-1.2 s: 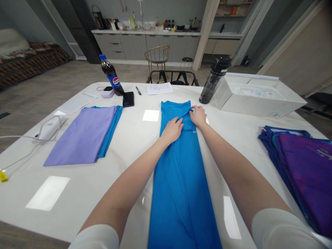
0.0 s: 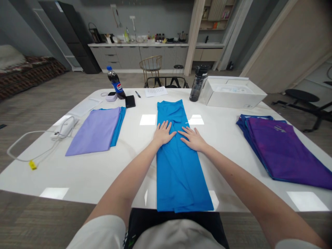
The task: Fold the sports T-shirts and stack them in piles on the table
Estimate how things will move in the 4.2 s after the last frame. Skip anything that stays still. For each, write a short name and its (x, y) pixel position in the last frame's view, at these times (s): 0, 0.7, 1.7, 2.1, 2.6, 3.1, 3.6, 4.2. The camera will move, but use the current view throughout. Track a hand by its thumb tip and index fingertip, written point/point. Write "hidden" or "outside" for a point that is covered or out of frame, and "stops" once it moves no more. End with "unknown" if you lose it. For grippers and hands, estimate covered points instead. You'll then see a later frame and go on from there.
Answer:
blue sports T-shirt: (178, 154) (178, 153) (178, 153) (177, 131) (175, 128) (173, 121) stops
left hand: (176, 132)/(171, 123) (175, 165)/(178, 152) (163, 196)/(170, 198) (162, 122)/(163, 124) (164, 116)/(165, 114) (161, 101)/(160, 100) (171, 110)/(171, 106) (170, 120)/(169, 115)
right hand: (180, 139)/(178, 132) (183, 143)/(181, 136) (206, 195)/(204, 197) (193, 119)/(193, 125) (187, 117)/(188, 119) (181, 98)/(181, 101) (174, 108)/(173, 105) (176, 120)/(175, 116)

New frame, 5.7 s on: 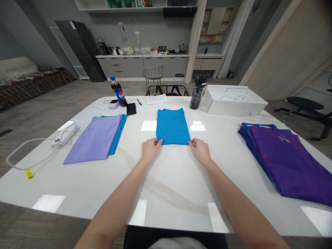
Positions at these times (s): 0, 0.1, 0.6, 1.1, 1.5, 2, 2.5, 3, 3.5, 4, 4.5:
blue sports T-shirt: (173, 127) (173, 128) (175, 141) (177, 164) (177, 162) (178, 162) (251, 201) outside (296, 161) stops
left hand: (161, 140)/(159, 145) (160, 140)/(158, 144) (156, 158)/(155, 163) (159, 153)/(155, 149) (165, 137)/(161, 134) (163, 134)/(163, 134) (218, 145)/(216, 142) outside (208, 141)/(210, 138) (130, 136)/(131, 132) (102, 132)/(103, 132)
right hand: (189, 141)/(191, 144) (189, 141)/(191, 144) (192, 160)/(196, 165) (193, 157)/(197, 154) (186, 135)/(190, 136) (192, 134)/(191, 135) (290, 182)/(274, 180) outside (241, 144)/(238, 140) (172, 136)/(173, 137) (170, 136)/(173, 136)

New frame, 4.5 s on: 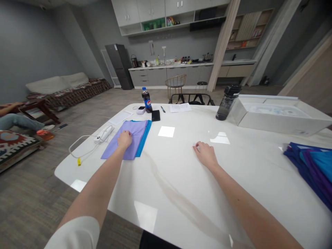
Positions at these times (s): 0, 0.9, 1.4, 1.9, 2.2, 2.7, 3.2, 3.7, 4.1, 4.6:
lavender printed sports T-shirt: (126, 139) (212, 150) (230, 167) (222, 178) (216, 172) (205, 176) (201, 174) (197, 172) (196, 168) (204, 164)
left hand: (131, 135)/(131, 135) (239, 190)/(236, 190) (234, 165)/(230, 160) (231, 159)/(226, 154) (188, 133)/(190, 134) (193, 143)/(192, 139) unknown
right hand: (194, 146)/(196, 147) (241, 148)/(238, 150) (241, 171)/(245, 173) (238, 197)/(226, 191) (233, 163)/(231, 168) (224, 164)/(224, 170) (223, 163)/(222, 168) (181, 139)/(183, 138) (191, 133)/(191, 134) (261, 140)/(264, 142)

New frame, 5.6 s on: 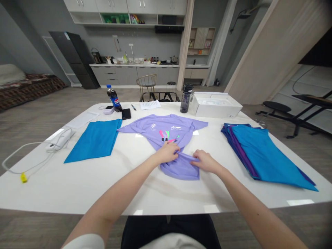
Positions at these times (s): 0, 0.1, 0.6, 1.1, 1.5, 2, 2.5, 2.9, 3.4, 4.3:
lavender printed sports T-shirt: (170, 142) (169, 143) (162, 156) (171, 165) (170, 162) (171, 161) (170, 163) (170, 163) (170, 164) (171, 155)
left hand: (177, 154)/(180, 153) (169, 155)/(173, 155) (154, 189)/(157, 185) (140, 200)/(137, 205) (150, 202)/(145, 208) (151, 156)/(145, 147) (139, 135)/(133, 134) (129, 140)/(131, 140) (144, 128)/(143, 127) (150, 117)/(148, 114)
right hand: (189, 162)/(193, 161) (186, 168)/(189, 169) (174, 185)/(168, 178) (230, 195)/(226, 199) (203, 190)/(206, 194) (197, 150)/(200, 144) (199, 131)/(207, 131) (198, 134)/(202, 135) (185, 126)/(186, 125) (182, 118)/(185, 115)

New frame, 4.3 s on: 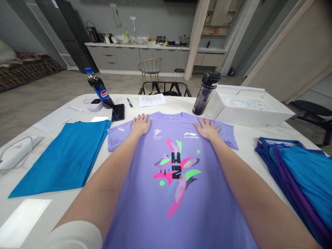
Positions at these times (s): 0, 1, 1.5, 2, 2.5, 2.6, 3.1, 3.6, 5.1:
lavender printed sports T-shirt: (176, 177) (176, 176) (178, 179) (180, 189) (181, 196) (181, 196) (181, 196) (181, 196) (191, 178)
left hand: (151, 120)/(147, 115) (172, 132)/(169, 125) (170, 142)/(167, 133) (153, 189)/(153, 168) (147, 238)/(153, 207) (144, 245)/(151, 214) (165, 202)/(168, 181) (183, 175)/(182, 159) (193, 114)/(195, 114)
right hand: (196, 123)/(199, 118) (218, 133)/(222, 127) (221, 134)/(222, 127) (212, 181)/(210, 164) (230, 234)/(222, 205) (240, 247)/(231, 215) (222, 209)/(216, 187) (199, 172)/(196, 158) (232, 113)/(233, 120)

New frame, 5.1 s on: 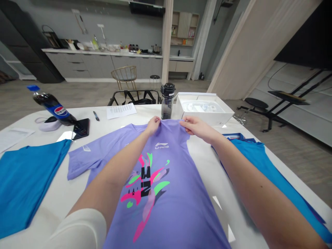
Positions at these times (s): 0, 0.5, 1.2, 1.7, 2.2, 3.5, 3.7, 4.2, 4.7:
lavender printed sports T-shirt: (150, 185) (144, 187) (139, 189) (141, 194) (141, 198) (138, 215) (138, 219) (132, 239) outside
left hand: (159, 121)/(161, 121) (137, 138)/(138, 145) (119, 142)/(122, 136) (131, 154)/(136, 152) (121, 162)/(123, 158) (132, 170)/(135, 158) (139, 177)/(146, 168) (156, 182)/(161, 179) (144, 217)/(151, 209)
right hand: (176, 122)/(182, 127) (153, 129)/(149, 124) (150, 126)/(151, 121) (148, 145)/(147, 139) (145, 147)/(147, 138) (161, 180)/(165, 177) (178, 220)/(184, 209) outside outside

